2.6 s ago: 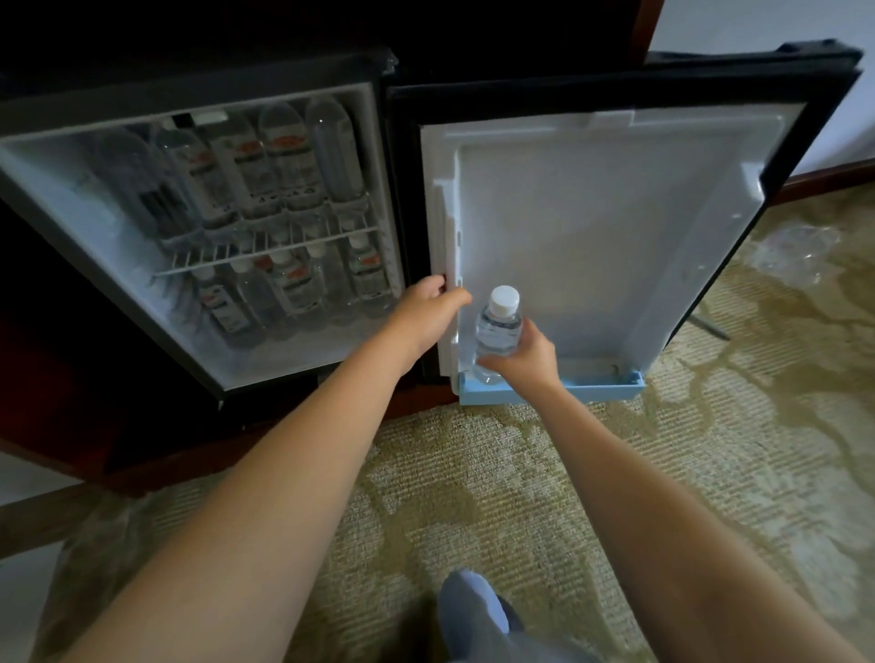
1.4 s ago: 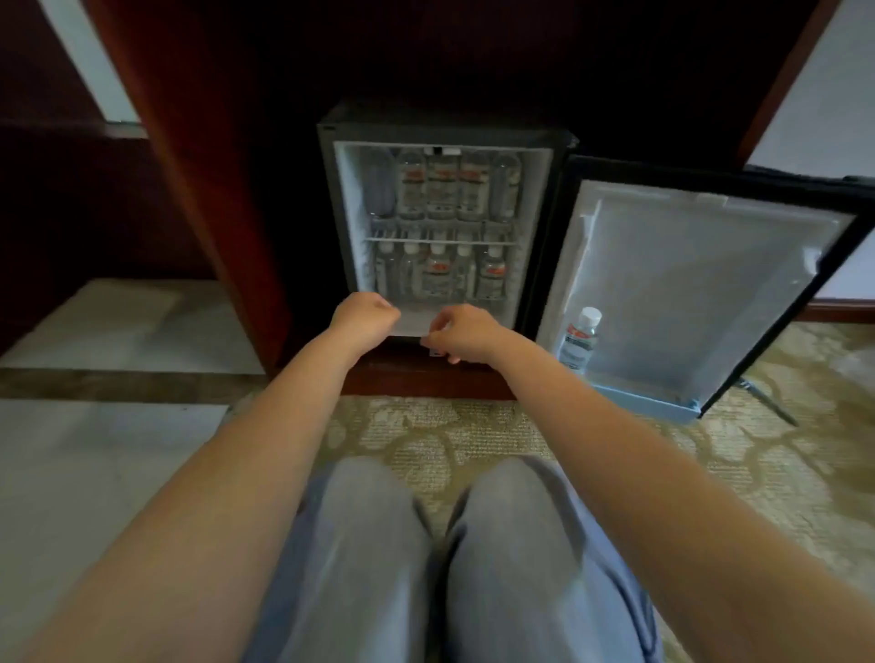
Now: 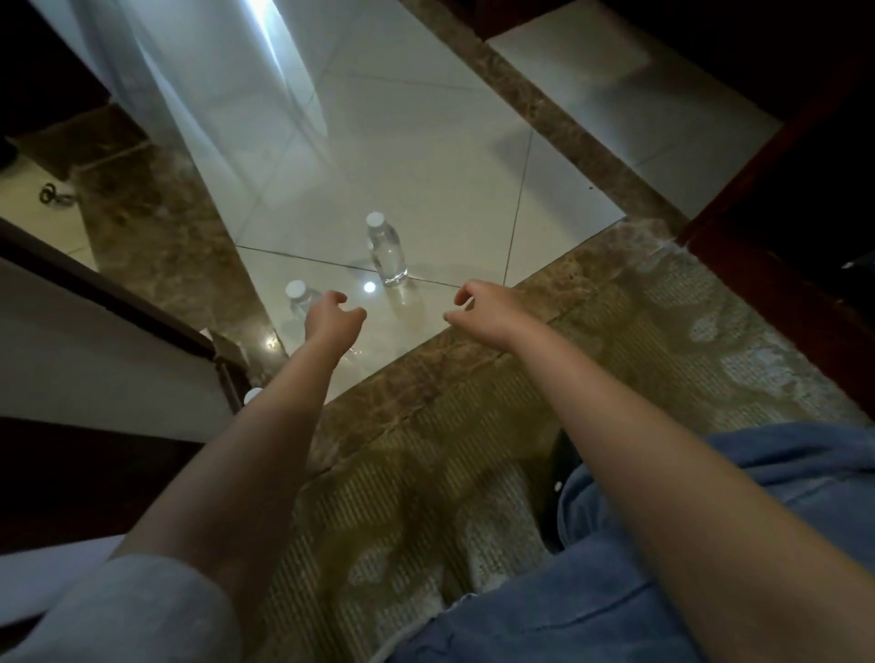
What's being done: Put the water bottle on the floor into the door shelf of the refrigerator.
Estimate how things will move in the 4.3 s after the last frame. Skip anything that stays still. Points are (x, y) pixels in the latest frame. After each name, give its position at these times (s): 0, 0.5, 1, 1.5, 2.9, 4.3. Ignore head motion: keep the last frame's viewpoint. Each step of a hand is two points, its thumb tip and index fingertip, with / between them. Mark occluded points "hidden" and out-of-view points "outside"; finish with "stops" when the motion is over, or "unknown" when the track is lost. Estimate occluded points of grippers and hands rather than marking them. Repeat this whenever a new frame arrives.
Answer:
clear water bottle with white cap: (306, 309) (316, 318) (330, 323) (456, 284) (503, 236) outside
clear water bottle with white cap: (387, 250) (387, 250) (387, 250) (387, 250) (408, 246) outside
left hand: (360, 309)/(342, 296) (319, 298)/(298, 279) (330, 302)/(322, 292) (461, 244)/(450, 232) (406, 236)/(391, 229) outside
right hand: (444, 308)/(455, 299) (394, 273)/(405, 269) (402, 292)/(411, 284) (437, 306)/(471, 245) (484, 242)/(511, 219) outside

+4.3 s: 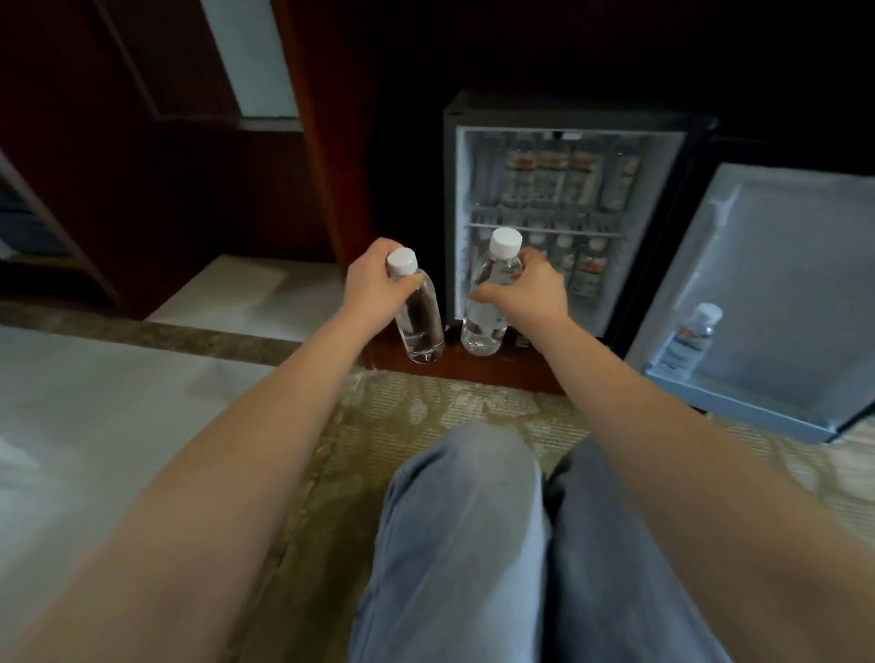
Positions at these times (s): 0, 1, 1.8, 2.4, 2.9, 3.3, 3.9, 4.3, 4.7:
clear water bottle with white cap: (489, 294) (767, 341) (732, 351) stops
clear water bottle with white cap: (417, 309) (690, 332) (691, 334) (748, 361) (813, 355) (777, 363) (791, 361) (782, 365) (782, 365)
left hand: (417, 272)/(405, 254) (698, 310)/(689, 294) (697, 316)/(691, 299) (776, 342)/(765, 320) (754, 346)/(724, 308) (727, 348)/(718, 301) (727, 345)/(712, 303) (627, 332)/(612, 332) (443, 327)/(436, 334)
right hand: (475, 287)/(505, 258) (751, 333)/(789, 316) (714, 351)/(748, 340) (711, 370)/(734, 356) (782, 353)/(816, 352) (748, 367)/(781, 368) (758, 371)/(772, 378) (642, 342)/(648, 353) (453, 325)/(472, 339)

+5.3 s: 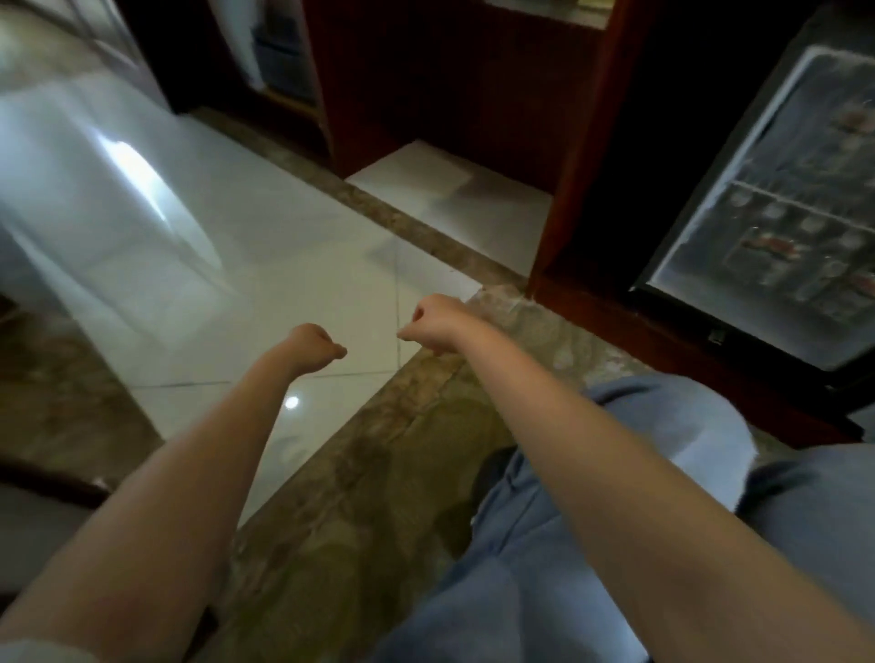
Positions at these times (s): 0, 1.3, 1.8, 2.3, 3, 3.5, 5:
clear water bottle with white cap: hidden (219, 512) (352, 369) (569, 263) outside outside outside
left hand: (346, 347)/(329, 350) (214, 481)/(199, 483) (359, 320)/(326, 321) (597, 206)/(547, 199) outside outside outside
right hand: (397, 330)/(414, 336) (287, 430)/(301, 409) (378, 356)/(391, 319) (537, 279)/(554, 230) outside outside outside

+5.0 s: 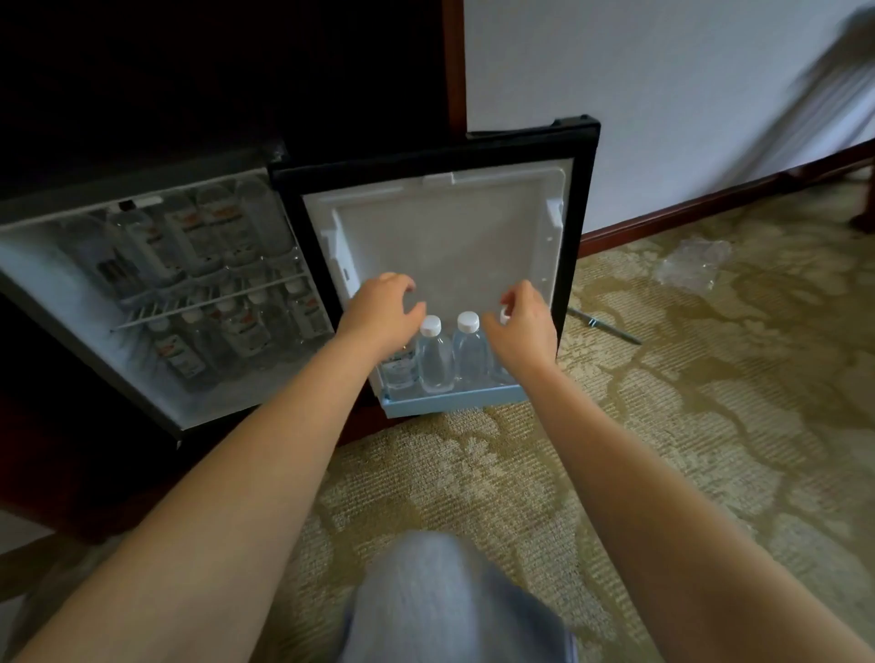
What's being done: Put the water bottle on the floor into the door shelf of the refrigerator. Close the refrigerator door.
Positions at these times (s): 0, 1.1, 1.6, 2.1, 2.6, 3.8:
black mini fridge door with white lining: (444, 273) (450, 284) (409, 374) (301, 489) (133, 509) (129, 318)
left hand: (423, 297)/(411, 278) (363, 167)/(349, 156) (265, 218)/(257, 205) (85, 300)/(104, 296) outside outside
right hand: (488, 312)/(503, 300) (417, 157)/(464, 138) (367, 212)/(425, 176) (203, 291)/(284, 250) (59, 301)/(107, 287) (34, 239)/(22, 203)

